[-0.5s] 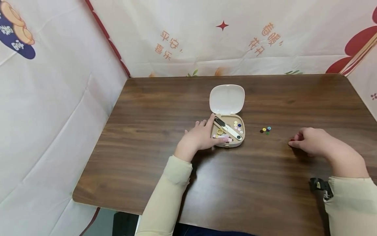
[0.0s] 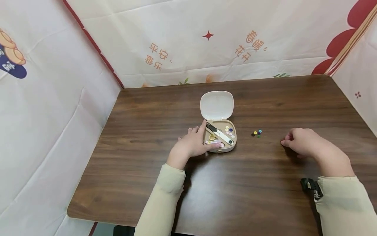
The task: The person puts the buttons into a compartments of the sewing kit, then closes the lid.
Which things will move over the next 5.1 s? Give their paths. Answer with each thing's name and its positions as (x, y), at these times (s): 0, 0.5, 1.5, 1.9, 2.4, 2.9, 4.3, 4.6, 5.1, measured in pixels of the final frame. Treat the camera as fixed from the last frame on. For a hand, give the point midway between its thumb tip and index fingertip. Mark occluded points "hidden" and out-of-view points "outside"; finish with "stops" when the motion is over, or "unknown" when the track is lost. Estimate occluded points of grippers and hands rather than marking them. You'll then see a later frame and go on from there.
red button: (282, 144) (283, 145) (246, 129) (236, 128) hidden hidden hidden hidden hidden
right hand: (293, 144) (293, 145) (253, 130) (243, 129) (231, 127) (231, 130) (217, 120) stops

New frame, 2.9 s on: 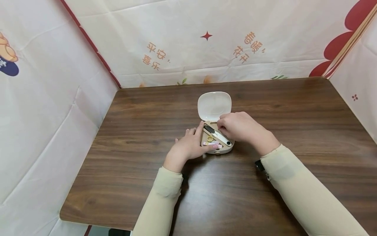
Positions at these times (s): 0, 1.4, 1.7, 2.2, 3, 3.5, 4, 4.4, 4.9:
right hand: (229, 131) (215, 121) (216, 122) (215, 119) (216, 120) (215, 120) (213, 119) (216, 115) (219, 116)

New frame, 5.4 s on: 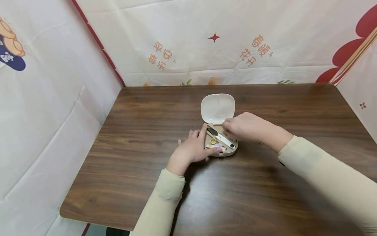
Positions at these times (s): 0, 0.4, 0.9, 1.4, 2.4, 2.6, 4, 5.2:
light blue button: hidden hidden (263, 137) (263, 137) (261, 133) (258, 132) (227, 129) (228, 133)
right hand: (234, 132) (234, 134) (251, 128) (270, 139) (268, 134) (262, 131) (235, 130) (268, 139)

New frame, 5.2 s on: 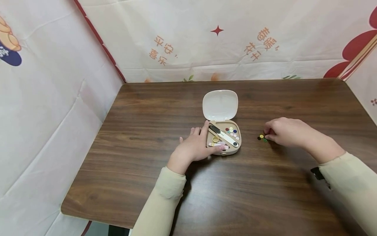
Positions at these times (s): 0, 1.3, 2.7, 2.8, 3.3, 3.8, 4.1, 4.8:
dark gray button: (265, 136) (230, 125) (224, 129) stops
yellow button: (262, 136) (262, 136) (262, 136) (262, 136) (261, 136) (262, 135) (245, 127) hidden
right hand: (273, 137) (238, 127) (259, 129) (265, 132) (270, 137) (271, 136) (253, 128) (236, 128)

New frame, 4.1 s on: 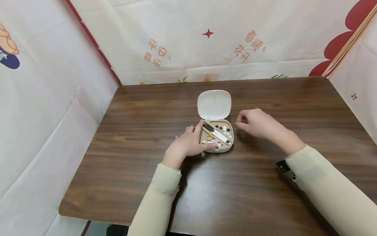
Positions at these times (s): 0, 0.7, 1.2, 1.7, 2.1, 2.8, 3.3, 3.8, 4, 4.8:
yellow button: (237, 123) hidden hidden hidden (220, 124) stops
black button: hidden hidden hidden hidden hidden (250, 133) (247, 132) (231, 121) (228, 122) (225, 124)
right hand: (244, 124) (228, 125) (228, 128) (230, 125) (246, 127) (258, 133) (254, 131) (238, 121) (234, 122) (233, 122)

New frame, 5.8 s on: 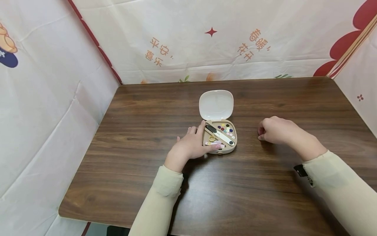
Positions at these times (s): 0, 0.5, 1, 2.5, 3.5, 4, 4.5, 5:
sewing kit with white hinged lid: (218, 125) (218, 125) (218, 125) (218, 125) (230, 134) (230, 129) (230, 127) (228, 126)
green button: (260, 138) (259, 137) (254, 132) (240, 139) stops
left hand: (218, 132) (218, 132) (219, 132) (220, 133) (229, 142) (230, 136) (230, 134) (216, 104)
right hand: (266, 137) (267, 137) (259, 131) (245, 121) (243, 144) (244, 145) (244, 139) (258, 100)

